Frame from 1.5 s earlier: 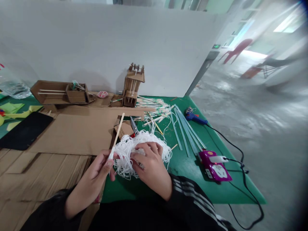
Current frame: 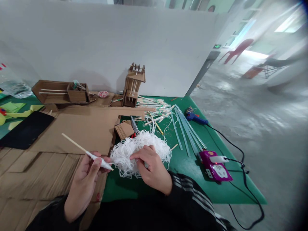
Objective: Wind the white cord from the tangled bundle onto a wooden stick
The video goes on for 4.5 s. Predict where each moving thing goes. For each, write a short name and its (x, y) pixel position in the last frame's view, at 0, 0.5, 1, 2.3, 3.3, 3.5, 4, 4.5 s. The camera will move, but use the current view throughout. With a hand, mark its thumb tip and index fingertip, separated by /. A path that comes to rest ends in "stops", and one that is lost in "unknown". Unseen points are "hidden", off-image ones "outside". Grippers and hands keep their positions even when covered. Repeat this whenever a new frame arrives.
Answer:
wooden stick wrapped with white cord: (89, 153) (100, 154) (104, 152) (99, 152) (106, 154) (109, 156) (111, 158) (108, 156)
left hand: (101, 157)/(100, 156) (107, 159)/(109, 156) (111, 157)/(113, 154) (108, 158)/(108, 155) (115, 160)/(114, 160) (115, 162)/(116, 164) (115, 164)/(116, 167) (115, 164)/(115, 166)
right hand: (139, 159)/(130, 161) (129, 165)/(126, 165) (126, 170)/(123, 160) (133, 166)/(122, 161) (127, 168)/(127, 149) (125, 176)/(128, 146) (134, 169)/(131, 157) (141, 157)/(139, 160)

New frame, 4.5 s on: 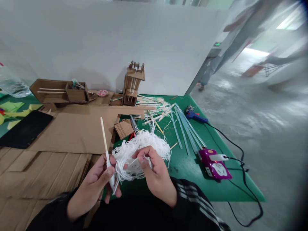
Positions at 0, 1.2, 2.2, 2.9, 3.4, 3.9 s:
wooden stick wrapped with white cord: (107, 155) (116, 151) (122, 146) (95, 153) (96, 157) (112, 149)
left hand: (115, 164)/(114, 166) (125, 161)/(122, 163) (122, 163)/(120, 162) (115, 162)/(114, 160) (120, 165)/(117, 162) (127, 170)/(124, 159)
right hand: (140, 156)/(138, 159) (124, 172)/(128, 176) (124, 178)/(131, 179) (124, 170)/(123, 173) (123, 174)/(122, 174) (124, 169)/(122, 173)

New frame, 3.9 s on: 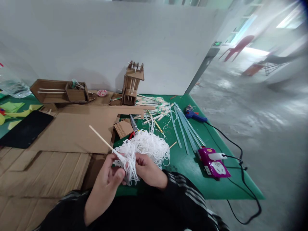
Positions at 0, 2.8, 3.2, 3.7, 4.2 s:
wooden stick wrapped with white cord: (112, 148) (169, 123) stops
tangled bundle of white cord: (140, 152) (133, 157) stops
right hand: (123, 167)/(122, 172) (178, 129)/(178, 139) (180, 131)/(179, 141) (179, 131)/(179, 141) (179, 130)/(177, 140)

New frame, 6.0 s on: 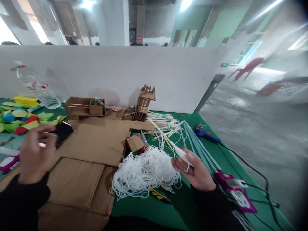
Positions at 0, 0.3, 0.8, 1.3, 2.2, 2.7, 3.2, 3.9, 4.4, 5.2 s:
wooden stick wrapped with white cord: (173, 145) (148, 148) (142, 152) (133, 147) (140, 159) (138, 156) (136, 155) (138, 154) (155, 187) (160, 190)
tangled bundle of white cord: (144, 171) (144, 171) (144, 171) (144, 171) (144, 171) (152, 167) stops
left hand: (58, 137)/(54, 127) (158, 175)/(157, 159) (159, 165)/(159, 161) (148, 150)/(147, 150) (159, 173)/(156, 165) (155, 169)/(152, 167) (153, 167)/(150, 165) (150, 165)/(153, 163) (165, 218)/(157, 230) (153, 186)/(151, 191)
right hand: (185, 152)/(186, 163) (166, 161)/(170, 170) (158, 168)/(161, 173) (153, 173)/(155, 183) (141, 188)/(133, 183) (155, 183)/(154, 177) (158, 177)/(159, 181) (159, 174)/(161, 171) (159, 184)/(148, 181) (164, 187)/(164, 185)

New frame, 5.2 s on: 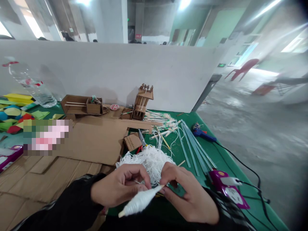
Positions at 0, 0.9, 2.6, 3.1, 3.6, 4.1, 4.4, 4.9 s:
wooden stick wrapped with white cord: (156, 189) (149, 170) (162, 166) (154, 170) (152, 167) (157, 166) (157, 164) (153, 163)
left hand: (150, 186)/(148, 190) (147, 170)/(149, 167) unknown
right hand: (161, 186)/(161, 184) (155, 172)/(151, 177) (158, 165)/(155, 165) (150, 170)/(146, 166) (149, 164)/(153, 162) (155, 165)/(155, 160) (156, 164)/(157, 170) (155, 166)/(156, 170)

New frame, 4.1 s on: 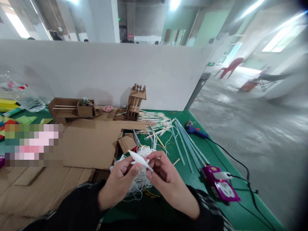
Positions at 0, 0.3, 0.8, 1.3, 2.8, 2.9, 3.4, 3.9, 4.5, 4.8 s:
wooden stick wrapped with white cord: (150, 168) (150, 165) (146, 165) (145, 166) (143, 165) (142, 165) (141, 165) (143, 157) (143, 160) (145, 162)
left hand: (141, 164)/(147, 160) (139, 161)/(144, 157) (137, 158)/(142, 159) (136, 161)/(145, 161) (141, 163)/(146, 168) (141, 163)/(144, 166) (134, 167)/(133, 161) (141, 161)/(143, 156) (142, 163)/(143, 159) (139, 168)/(144, 161)
right hand: (148, 168)/(148, 162) (150, 166)/(150, 172) (148, 168)/(149, 171) (146, 169)/(148, 172) (147, 168)/(148, 173) (148, 167)/(149, 173) (148, 169)/(149, 168) (152, 160)/(153, 164) (149, 164)/(149, 165) (154, 163)/(152, 168)

